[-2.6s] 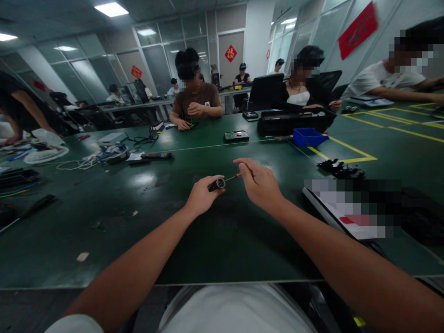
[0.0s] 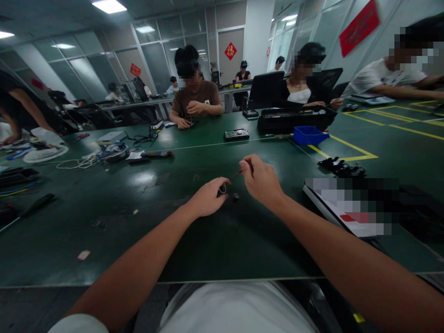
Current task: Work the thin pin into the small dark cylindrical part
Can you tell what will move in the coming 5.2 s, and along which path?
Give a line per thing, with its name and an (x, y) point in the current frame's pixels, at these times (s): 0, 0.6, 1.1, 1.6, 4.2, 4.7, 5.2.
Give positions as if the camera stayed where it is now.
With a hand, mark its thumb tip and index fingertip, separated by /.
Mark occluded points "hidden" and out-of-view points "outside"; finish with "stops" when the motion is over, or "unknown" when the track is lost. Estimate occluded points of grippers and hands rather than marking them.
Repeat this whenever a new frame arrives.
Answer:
small dark cylindrical housing: (221, 190) (225, 189) (162, 171) (60, 198) hidden hidden (87, 184)
left hand: (227, 194)/(231, 184) (232, 191)/(232, 191) (164, 160)/(167, 160) (53, 196)/(55, 189) unknown

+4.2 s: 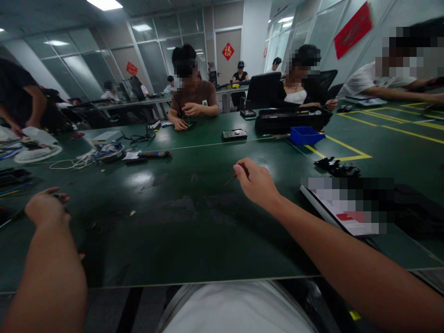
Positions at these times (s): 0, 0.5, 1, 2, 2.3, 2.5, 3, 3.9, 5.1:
small dark cylindrical housing: hidden hidden (81, 185) (212, 184) stops
right hand: (235, 166)/(234, 170) (235, 166)/(233, 170) (234, 165)/(233, 170) (237, 163)/(236, 169) (238, 164)/(235, 166) (238, 163)/(236, 165) (235, 164)/(236, 166) (240, 158)/(241, 165) (240, 160)/(239, 162)

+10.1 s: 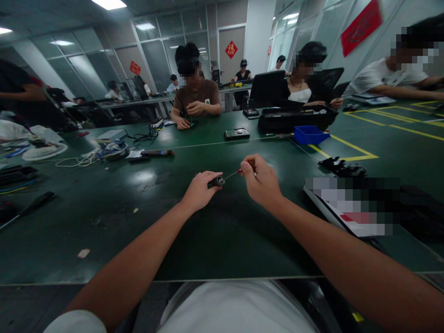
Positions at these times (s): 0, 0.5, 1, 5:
left hand: (219, 187)/(223, 173) (217, 181)/(217, 168) (224, 187)/(221, 186) unknown

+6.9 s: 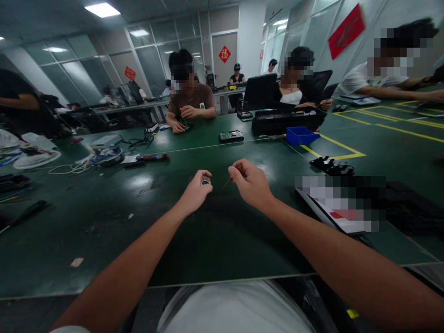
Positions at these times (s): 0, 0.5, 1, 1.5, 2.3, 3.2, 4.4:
small dark cylindrical housing: (205, 181) (208, 185) (207, 183) (208, 185) (209, 185) (213, 186) (164, 177)
thin metal pin tool with red handle: (230, 179) (226, 175) (228, 173) (227, 174) (228, 173) (235, 167) (234, 167)
small round metal insert: hidden (211, 184) (210, 182) (212, 184) (212, 184) (233, 203) hidden
left hand: (210, 189)/(211, 177) (214, 191)/(216, 180) (214, 189)/(214, 176) (214, 190)/(216, 177) (215, 191)/(217, 178) (217, 191)/(220, 182) (168, 169)/(172, 168)
right hand: (230, 167)/(231, 173) (230, 169)/(228, 170) (232, 166)/(231, 169) (231, 169)/(229, 171) (232, 165)/(230, 166) (246, 156)/(242, 161) (243, 157)/(239, 161)

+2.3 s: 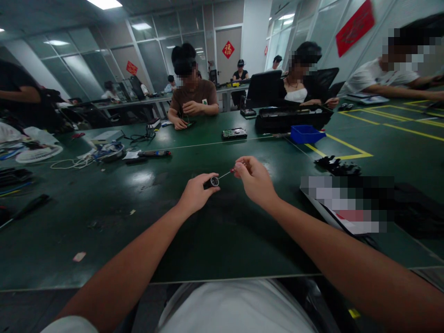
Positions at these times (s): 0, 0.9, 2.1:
small dark cylindrical housing: (212, 182) (216, 184) (166, 174)
thin metal pin tool with red handle: (232, 171) (239, 165) (238, 165)
small round metal insert: (215, 181) (236, 201) hidden
left hand: (218, 189)/(220, 175) (220, 189)/(223, 180) (170, 165)/(174, 165)
right hand: (237, 163)/(234, 163) (251, 154)/(246, 159) (248, 154)/(244, 159)

